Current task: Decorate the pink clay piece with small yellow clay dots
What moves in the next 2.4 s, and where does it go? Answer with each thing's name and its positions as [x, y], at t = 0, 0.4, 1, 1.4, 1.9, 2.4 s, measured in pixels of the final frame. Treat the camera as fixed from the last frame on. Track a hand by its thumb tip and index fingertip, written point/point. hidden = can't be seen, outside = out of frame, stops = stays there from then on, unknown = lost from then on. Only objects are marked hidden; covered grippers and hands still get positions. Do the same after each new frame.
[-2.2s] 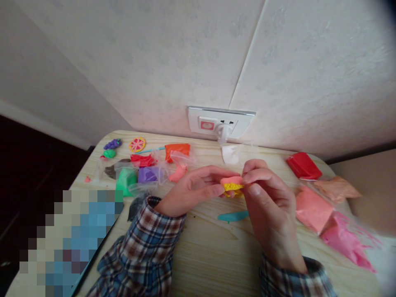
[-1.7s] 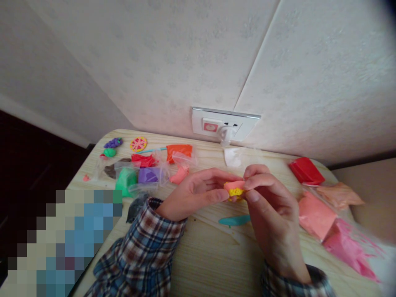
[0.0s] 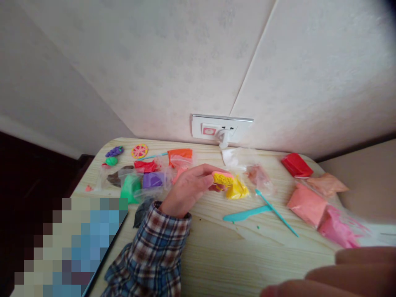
pink clay piece with yellow dots: [223, 177] [221, 177] [220, 177] [224, 183] [229, 179] [215, 172]
left hand: [219, 180]/[227, 178] [217, 178]/[225, 177] [216, 174]/[227, 174] [218, 181]/[229, 177] [219, 181]/[229, 178] [204, 173]/[218, 169]

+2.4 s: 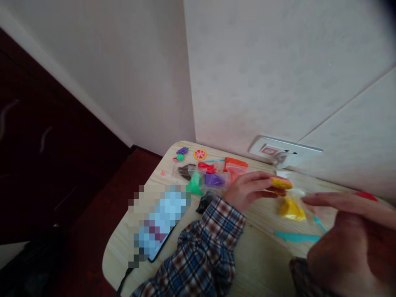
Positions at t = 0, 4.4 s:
pink clay piece with yellow dots: [282, 183] [290, 189]
left hand: [274, 182]/[281, 182] [284, 185]/[290, 186]
right hand: [334, 205]/[311, 196] [302, 196]/[296, 200]

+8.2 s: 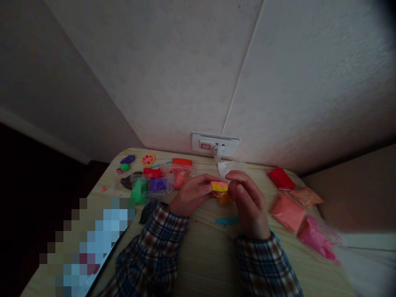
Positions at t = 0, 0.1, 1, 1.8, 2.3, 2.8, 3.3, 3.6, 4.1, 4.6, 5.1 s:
pink clay piece with yellow dots: [219, 186] [216, 185] [217, 183] [215, 181] [222, 187] [222, 188] [222, 189] [223, 189] [223, 187] [212, 179] [215, 178]
left hand: [214, 188]/[221, 184] [211, 186]/[219, 182] [211, 185]/[219, 181] [210, 183]/[216, 179] [216, 188]/[222, 184] [219, 190]/[225, 185] [218, 189]/[225, 185] [218, 189]/[225, 185] [216, 189]/[223, 183] [204, 176]/[212, 175] [210, 180]/[215, 176]

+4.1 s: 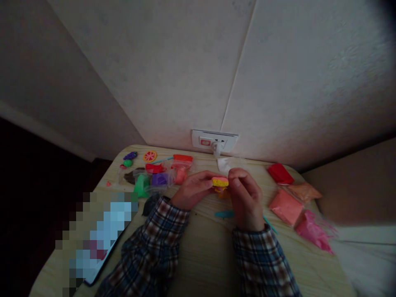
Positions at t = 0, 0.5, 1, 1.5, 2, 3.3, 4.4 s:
pink clay piece with yellow dots: [220, 181] [210, 174] [213, 173] [213, 175] [215, 176] [218, 180] [214, 184]
left hand: [214, 184]/[221, 178] [203, 171]/[210, 170] [208, 175]/[214, 171] [208, 176]/[213, 172] [211, 177]/[215, 172] [214, 182]/[219, 177] [213, 174]/[221, 174]
right hand: [232, 180]/[227, 180] [218, 178]/[215, 169] [218, 179]/[214, 174] [223, 177]/[222, 181] [221, 179]/[220, 183] [233, 181]/[232, 183] [232, 181]/[228, 190]

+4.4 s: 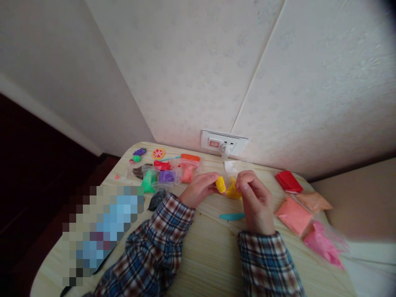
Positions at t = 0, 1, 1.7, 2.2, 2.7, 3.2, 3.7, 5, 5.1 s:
pink clay piece with yellow dots: [220, 185] [228, 188] [229, 190] [229, 190] [222, 182] stops
left hand: [220, 175]/[228, 175] [230, 182]/[229, 185] [236, 187]/[230, 188] [235, 189]/[230, 188] [222, 178]/[223, 179] [221, 178]/[224, 180] [220, 175]/[223, 179] stops
right hand: [240, 182]/[235, 192] [240, 183]/[233, 183] [234, 185]/[230, 185] [235, 186]/[233, 182] [233, 184]/[230, 184] [231, 184]/[229, 188] [234, 182]/[232, 185] [233, 181]/[228, 186] [232, 182]/[228, 185]

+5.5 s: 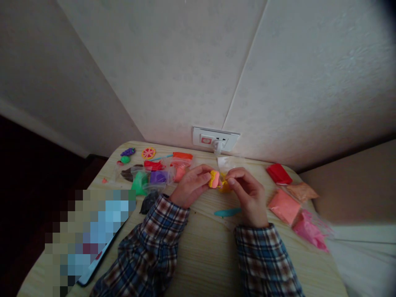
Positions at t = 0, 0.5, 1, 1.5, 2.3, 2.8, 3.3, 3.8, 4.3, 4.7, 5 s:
pink clay piece with yellow dots: [213, 179] [214, 178] [213, 178] [210, 176] [216, 181] [216, 179] [216, 179] [216, 181] [218, 182] [220, 185] [223, 188]
left hand: [211, 171]/[216, 175] [210, 171]/[217, 170] [211, 173]/[215, 173] [207, 170]/[210, 171] [214, 172]/[217, 175] [216, 177]/[217, 175] [215, 175]/[216, 173] [214, 173]/[217, 176] [218, 178]/[219, 177] [219, 180]/[220, 180] [223, 183]/[224, 181]
right hand: [228, 178]/[226, 182] [226, 177]/[221, 183] [222, 178]/[222, 183] [231, 174]/[226, 176] [239, 177]/[236, 185] [237, 176]/[238, 181] [248, 169]/[237, 181] [243, 173]/[236, 185] [237, 174]/[234, 175] [232, 177]/[229, 176] [228, 178]/[222, 178]

